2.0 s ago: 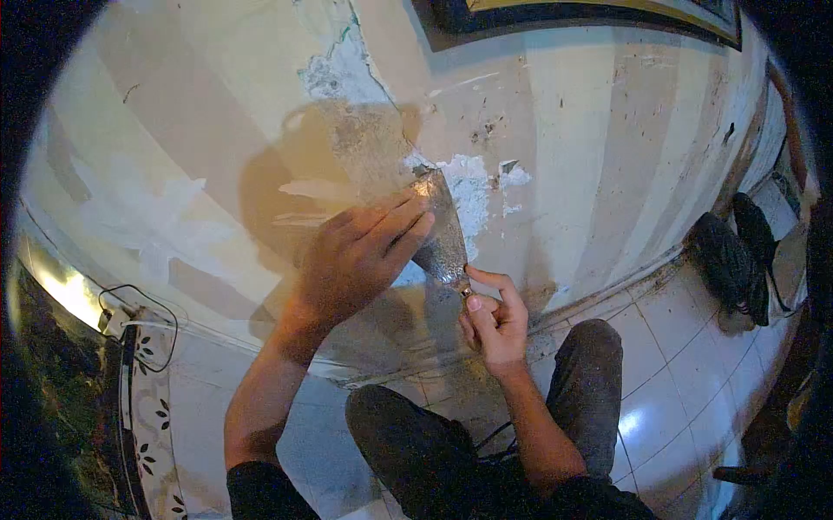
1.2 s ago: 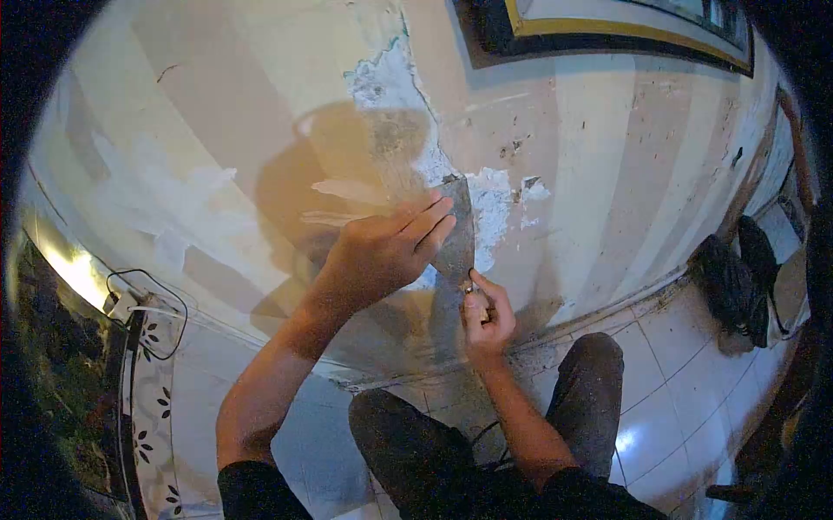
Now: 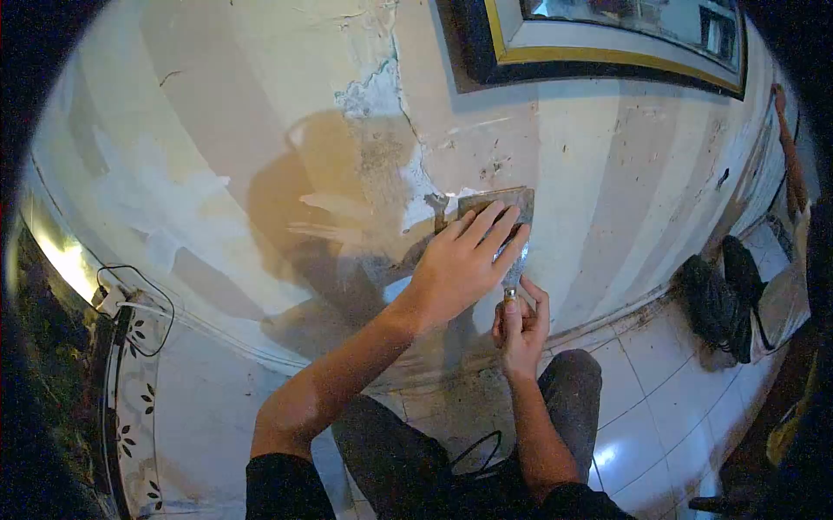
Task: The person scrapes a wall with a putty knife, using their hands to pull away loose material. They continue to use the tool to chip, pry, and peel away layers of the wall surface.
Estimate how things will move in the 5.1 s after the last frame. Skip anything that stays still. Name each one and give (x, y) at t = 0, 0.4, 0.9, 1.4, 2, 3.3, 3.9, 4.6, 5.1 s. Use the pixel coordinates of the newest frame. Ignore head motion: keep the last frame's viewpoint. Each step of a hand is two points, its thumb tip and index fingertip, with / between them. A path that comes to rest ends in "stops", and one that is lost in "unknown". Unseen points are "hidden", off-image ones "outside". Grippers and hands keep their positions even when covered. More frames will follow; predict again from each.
wide metal putty knife with wooden handle: (506, 255) (506, 251) (505, 249) (505, 236) (498, 237) (491, 247) (486, 250) (485, 189) (535, 322)
left hand: (495, 261)/(521, 229) (485, 251)/(507, 219) (483, 250)/(504, 222) (481, 245)/(500, 211) (476, 236)/(492, 207) (468, 241)/(482, 221) (467, 243)/(481, 222) (480, 183)/(502, 153) (433, 397)/(438, 385)
right hand: (511, 299)/(520, 280) (513, 297)/(521, 277) (511, 296)/(520, 275) (512, 289)/(519, 267) (500, 287)/(509, 285) (495, 293)/(504, 291) (484, 299)/(492, 296) (483, 244)/(478, 244) (540, 365)/(547, 362)

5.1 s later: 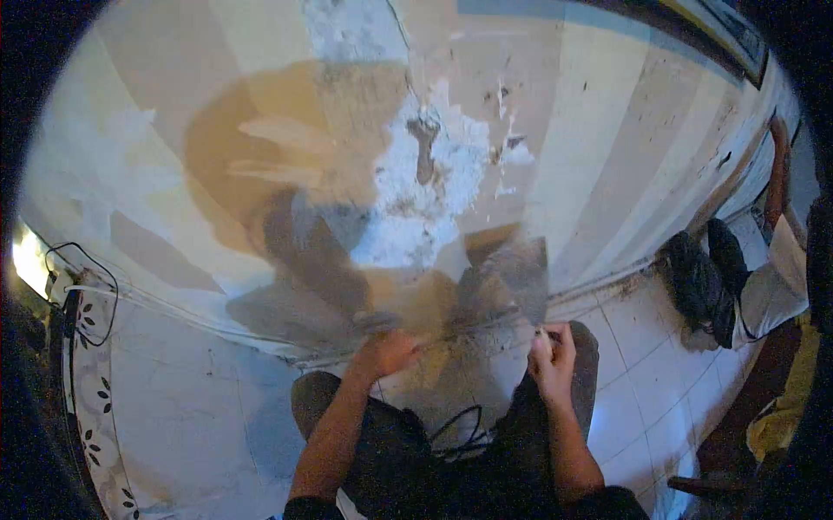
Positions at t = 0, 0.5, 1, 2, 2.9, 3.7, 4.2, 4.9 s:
wide metal putty knife with wooden handle: (528, 289) (483, 228) (496, 210) (500, 210) (505, 188) (499, 183) (496, 197) (502, 199)
left hand: (409, 369)/(414, 355) (462, 186)/(503, 208) (465, 169)/(481, 201) (471, 155)/(480, 205) (465, 143)/(485, 177) (461, 121)/(490, 165) (457, 146)/(489, 194) (469, 146)/(484, 184)
right hand: (534, 339)/(542, 335) (478, 278)/(452, 297) (498, 258)/(474, 287) (504, 254)/(485, 289) (520, 230)/(505, 273) (506, 229)/(490, 268) (503, 245)/(487, 288) (510, 239)/(492, 278)

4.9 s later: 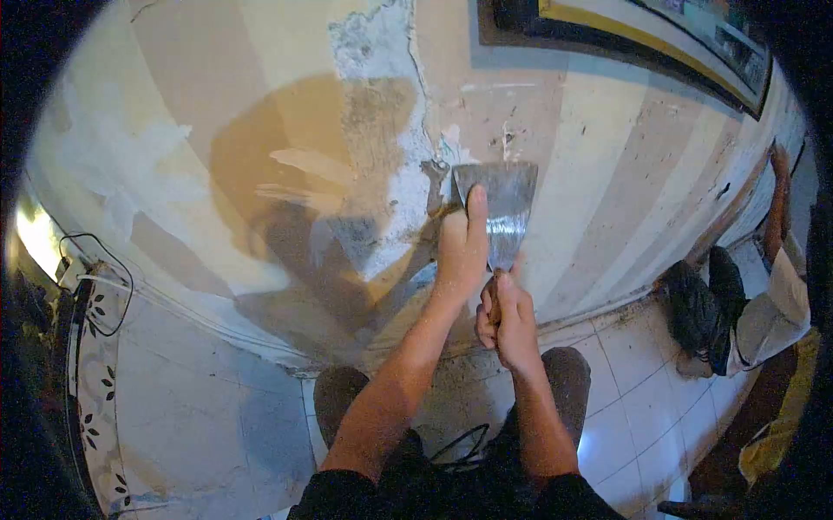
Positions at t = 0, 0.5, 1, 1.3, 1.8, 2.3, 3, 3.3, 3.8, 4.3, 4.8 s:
wide metal putty knife with wooden handle: (502, 234) (510, 217) (501, 206) (498, 214) (492, 228) (490, 209) (485, 207) (491, 216) (480, 221) (477, 209) (490, 197)
left hand: (476, 186)/(487, 219) (485, 166)/(515, 210) (463, 157)/(486, 203) (468, 170)/(485, 205) (455, 176)/(482, 217) (463, 158)/(488, 208) (446, 147)/(471, 177) (458, 153)/(478, 189) (457, 162)/(480, 202) (458, 145)/(481, 192) (464, 128)/(492, 173)
right hand: (508, 270)/(490, 304) (517, 260)/(500, 301) (501, 262)/(487, 302) (502, 262)/(488, 302) (492, 268)/(478, 304) (493, 255)/(475, 292) (490, 250)/(468, 295) (493, 255)/(475, 297) (480, 263)/(452, 303) (477, 257)/(450, 296) (492, 247)/(466, 290)

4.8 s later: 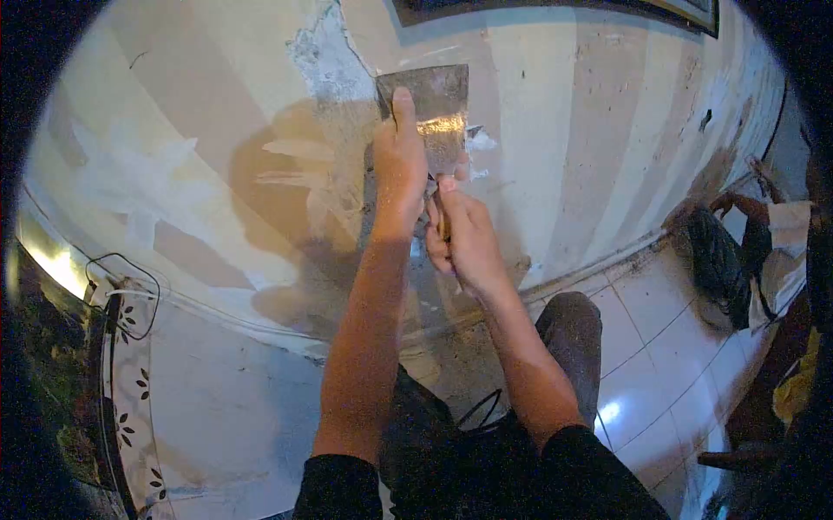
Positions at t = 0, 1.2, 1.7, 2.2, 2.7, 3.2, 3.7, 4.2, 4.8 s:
wide metal putty knife with wooden handle: (439, 143) (468, 220) (453, 205) (458, 204) (463, 194) (474, 190) (471, 193) (470, 195) (478, 183)
left hand: (402, 93)/(442, 125) (452, 248)/(477, 229) (451, 218)/(472, 203) (448, 216)/(475, 197) (454, 216)/(482, 197) (467, 206)/(492, 189) (470, 211)/(490, 192) (463, 208)/(487, 194) (478, 193)/(500, 176)
right hand: (449, 184)/(437, 227) (481, 260)/(462, 279) (460, 234)/(440, 264) (465, 230)/(447, 258) (472, 226)/(458, 258) (481, 223)/(469, 255) (479, 228)/(468, 258) (479, 226)/(466, 256) (490, 215)/(482, 246)

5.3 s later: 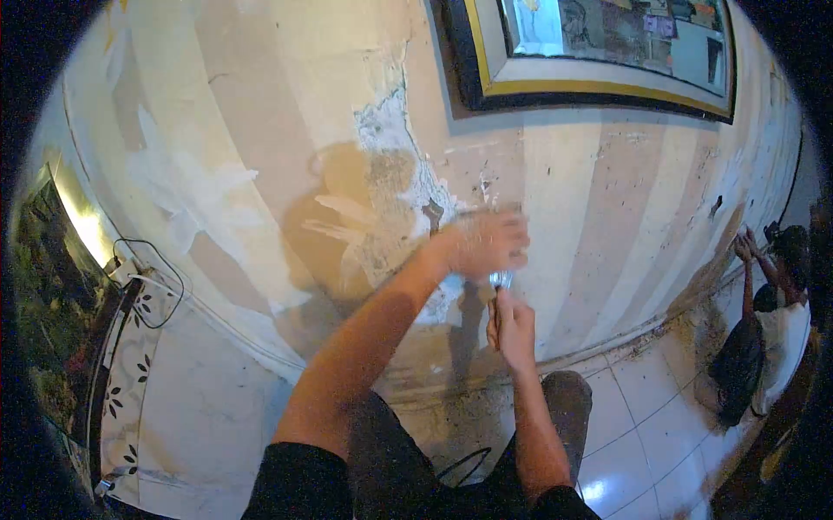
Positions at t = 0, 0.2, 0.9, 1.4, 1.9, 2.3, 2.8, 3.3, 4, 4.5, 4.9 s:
wide metal putty knife with wooden handle: (498, 260) (496, 260) (492, 256) (490, 254) (487, 237) (488, 235) (482, 235) (486, 239) (494, 227) (484, 232) (487, 222)
left hand: (497, 269)/(510, 259) (493, 270)/(513, 257) (495, 266)/(511, 256) (491, 265)/(507, 254) (485, 248)/(504, 236) (490, 242)/(505, 232) (479, 245)/(497, 230) (490, 246)/(509, 227) (487, 239)/(505, 225) (484, 242)/(505, 228) (481, 233)/(511, 212)
right hand: (504, 290)/(494, 318) (501, 289)/(493, 319) (497, 287)/(485, 316) (496, 281)/(487, 311) (497, 268)/(487, 301) (497, 270)/(489, 300) (490, 265)/(483, 295) (498, 267)/(489, 297) (500, 256)/(492, 289) (489, 261)/(481, 293) (499, 255)/(494, 285)

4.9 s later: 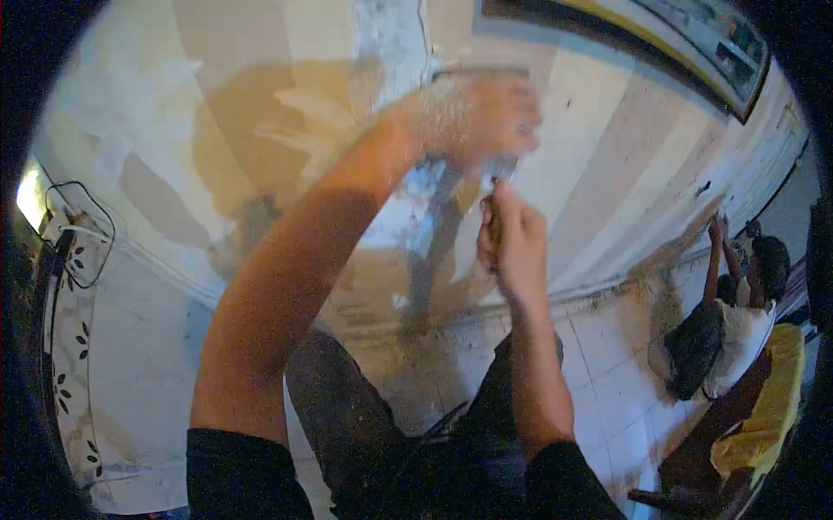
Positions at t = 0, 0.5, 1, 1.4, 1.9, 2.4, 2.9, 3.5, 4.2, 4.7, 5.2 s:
wide metal putty knife with wooden handle: (492, 144) (505, 161) (506, 153) (490, 167) (501, 141) (493, 135) (467, 245) (463, 315) (425, 277) (441, 280) (412, 260)
left hand: (482, 157)/(524, 138) (501, 178)/(534, 154) (514, 161)/(528, 151) (472, 183)/(514, 172) (501, 155)/(524, 140) (482, 158)/(522, 139) (489, 292)/(519, 274) (419, 362)/(430, 342) (421, 332)/(419, 320) (420, 325)/(420, 313) (425, 330)/(421, 319)
right hand: (505, 186)/(491, 221) (515, 200)/(502, 238) (517, 192)/(503, 230) (499, 206)/(484, 243) (512, 180)/(492, 216) (505, 178)/(484, 217) (497, 282)/(492, 305) (481, 318)/(489, 323) (451, 316)/(459, 305) (482, 296)/(486, 290) (379, 279)/(397, 270)

